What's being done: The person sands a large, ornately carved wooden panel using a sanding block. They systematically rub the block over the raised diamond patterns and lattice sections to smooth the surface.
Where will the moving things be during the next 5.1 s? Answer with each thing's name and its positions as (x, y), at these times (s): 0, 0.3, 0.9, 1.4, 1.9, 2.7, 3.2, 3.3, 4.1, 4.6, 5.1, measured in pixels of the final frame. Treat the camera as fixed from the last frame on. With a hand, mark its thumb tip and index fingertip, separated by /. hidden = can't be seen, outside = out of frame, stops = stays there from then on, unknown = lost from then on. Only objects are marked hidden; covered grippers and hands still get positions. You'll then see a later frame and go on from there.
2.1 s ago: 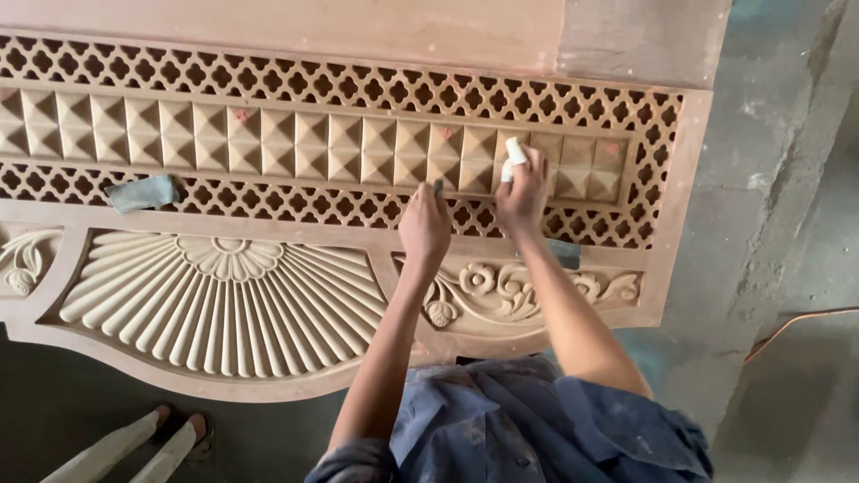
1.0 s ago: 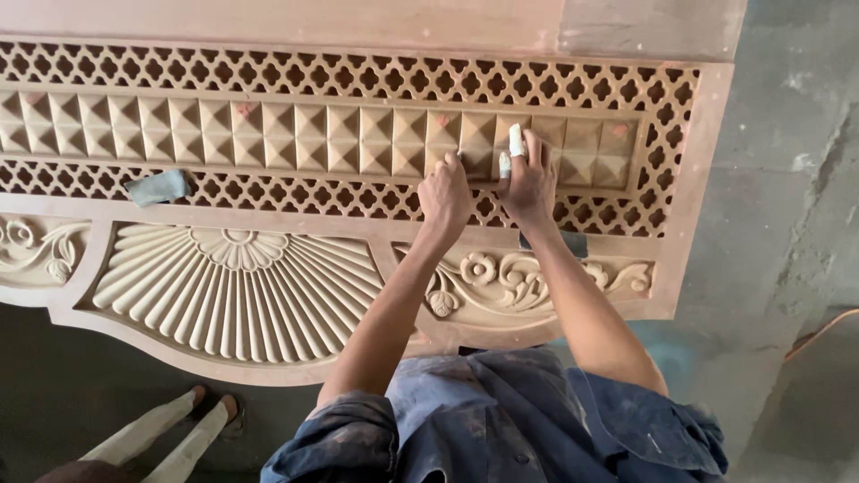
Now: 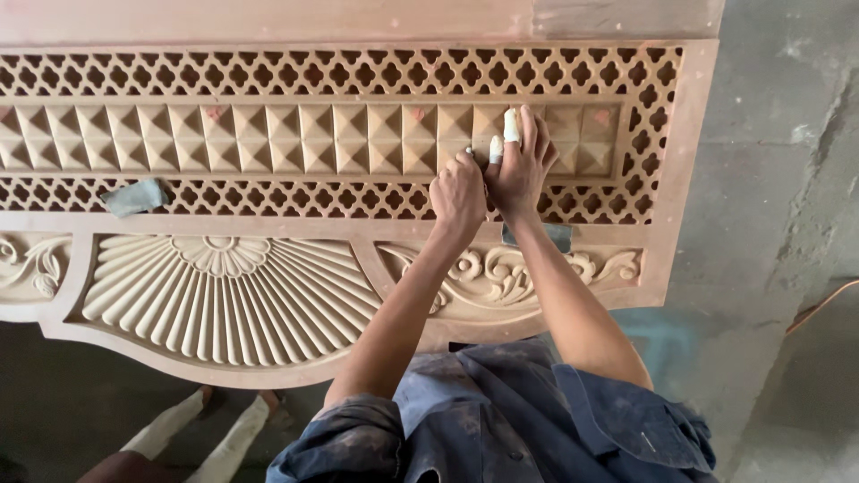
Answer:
small folded grey sandpaper piece: (470, 152) (473, 154) hidden hidden (478, 157) (478, 153) (473, 133) (471, 110) (471, 203) (496, 147) (513, 157)
left hand: (472, 173)/(464, 163) (471, 166)/(465, 162) (479, 126)/(468, 119) (473, 133)/(465, 124) (473, 155)/(464, 148) (470, 167)/(462, 155) (474, 146)/(465, 141) (469, 124)/(465, 124) (472, 229)/(468, 215) (457, 209)/(451, 189) (462, 198)/(442, 173)
right hand: (496, 134)/(513, 106) (486, 138)/(514, 110) (500, 131)/(517, 105) (496, 134)/(515, 105) (491, 143)/(514, 106) (496, 141)/(515, 112) (498, 135)/(519, 107) (487, 138)/(515, 110) (472, 206)/(478, 190) (492, 147)/(492, 106) (505, 158)/(511, 118)

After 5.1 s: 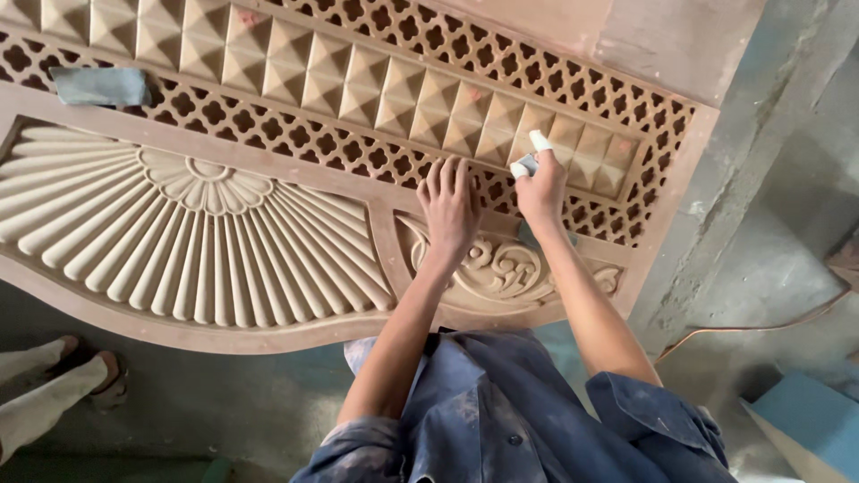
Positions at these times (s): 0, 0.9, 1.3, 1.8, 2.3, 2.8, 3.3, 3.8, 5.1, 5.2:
small folded grey sandpaper piece: (528, 164) (530, 158) (526, 154) (523, 152) (522, 149) (497, 143) (494, 122) (488, 134) (460, 129) (463, 110)
left hand: (473, 190)/(462, 160) (483, 184)/(469, 151) (486, 187)/(471, 153) (486, 186)/(472, 153) (485, 184)/(471, 152) (474, 186)/(460, 146) (471, 187)/(456, 149) (469, 187)/(455, 150) (429, 175)/(406, 147) (427, 171)/(406, 145)
right hand: (519, 162)/(536, 127) (523, 159)/(547, 121) (523, 159)/(542, 131) (519, 152)/(539, 110) (522, 147)/(535, 107) (490, 143)/(507, 90) (490, 125)/(501, 89) (486, 134)/(497, 86) (460, 126)/(463, 65) (461, 116)/(470, 60)

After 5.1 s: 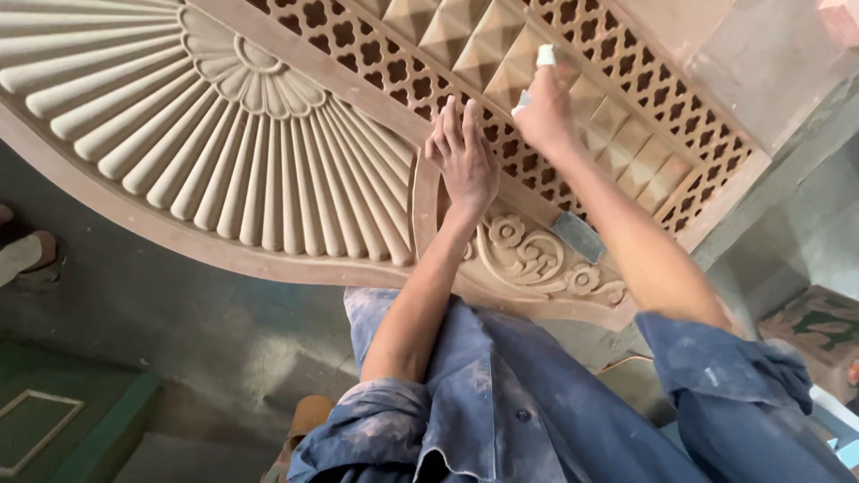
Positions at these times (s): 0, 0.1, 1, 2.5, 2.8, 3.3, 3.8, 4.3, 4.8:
small folded grey sandpaper piece: (525, 99) (534, 80) (495, 74) hidden hidden hidden outside (618, 179) (602, 167)
left hand: (478, 137)/(468, 101) (478, 133)/(469, 98) (489, 136)/(472, 99) (492, 134)/(479, 99) (496, 139)/(481, 101) (499, 135)/(483, 101) (494, 136)/(479, 99) (500, 133)/(491, 100) (556, 139)/(546, 102)
right hand: (526, 96)/(552, 31) (531, 86)/(562, 28) (494, 67)/(516, 16) outside (485, 15)/outside (438, 1)/outside outside (616, 171)/(651, 148) (604, 157)/(612, 145)

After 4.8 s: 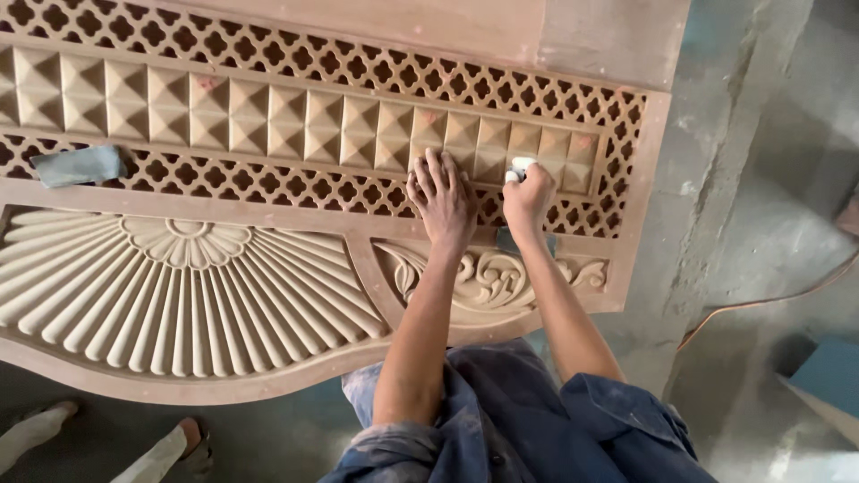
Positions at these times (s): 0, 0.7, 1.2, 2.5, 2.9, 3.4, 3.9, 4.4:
small folded grey sandpaper piece: (518, 173) (506, 186) (535, 177) (512, 142) (513, 158) (514, 174) (517, 177) (548, 164)
left hand: (465, 169)/(441, 144) (460, 194)/(437, 170) stops
right hand: (515, 164)/(516, 151) (504, 172)/(512, 154) (530, 170)/(538, 151) (511, 149)/(528, 123) (513, 137)/(524, 112) (512, 172)/(526, 143) (514, 186)/(529, 164) (545, 163)/(559, 154)

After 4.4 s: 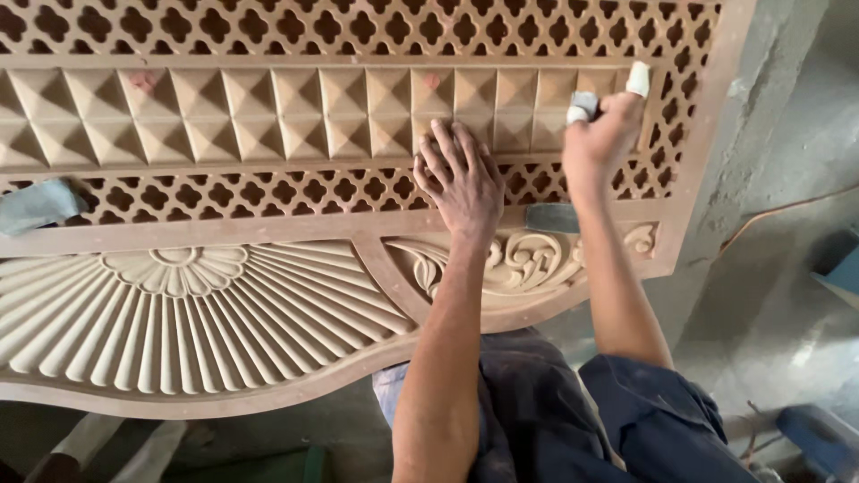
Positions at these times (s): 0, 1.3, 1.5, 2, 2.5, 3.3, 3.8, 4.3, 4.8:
small folded grey sandpaper piece: (584, 103) (573, 76) (566, 116) (569, 97) (571, 66) (575, 82) (614, 130) (578, 134) (567, 121)
left hand: (482, 150)/(454, 121) (517, 139)/(489, 101) (517, 148)/(489, 108) (513, 147)/(488, 108) (512, 148)/(488, 110) (514, 150)/(487, 110) (507, 146)/(484, 112) (512, 146)/(488, 113) (515, 146)/(492, 112)
right hand: (579, 102)/(598, 89) (564, 89)/(585, 67) (560, 106)/(579, 89) (561, 90)/(581, 70) (565, 75)/(580, 58) (573, 78)/(597, 52) (604, 128)/(643, 89) (572, 140)/(597, 104) (564, 138)/(583, 112)

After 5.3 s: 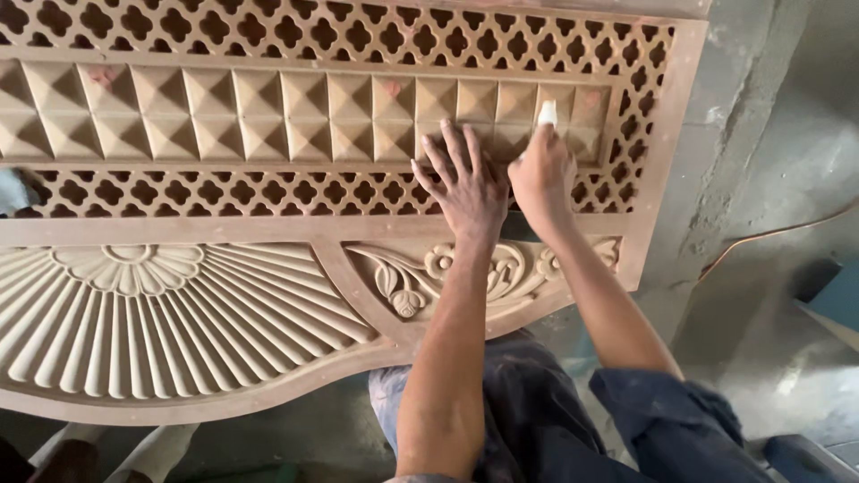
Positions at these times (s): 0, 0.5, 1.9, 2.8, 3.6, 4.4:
small folded grey sandpaper piece: (561, 142) (585, 148) (571, 152) (584, 93) (575, 91) hidden
right hand: (519, 144)/(541, 110) (582, 147)/(609, 98) (571, 152)/(593, 113) (568, 96)/(610, 52) (567, 84)/(614, 30) (574, 166)/(564, 146)

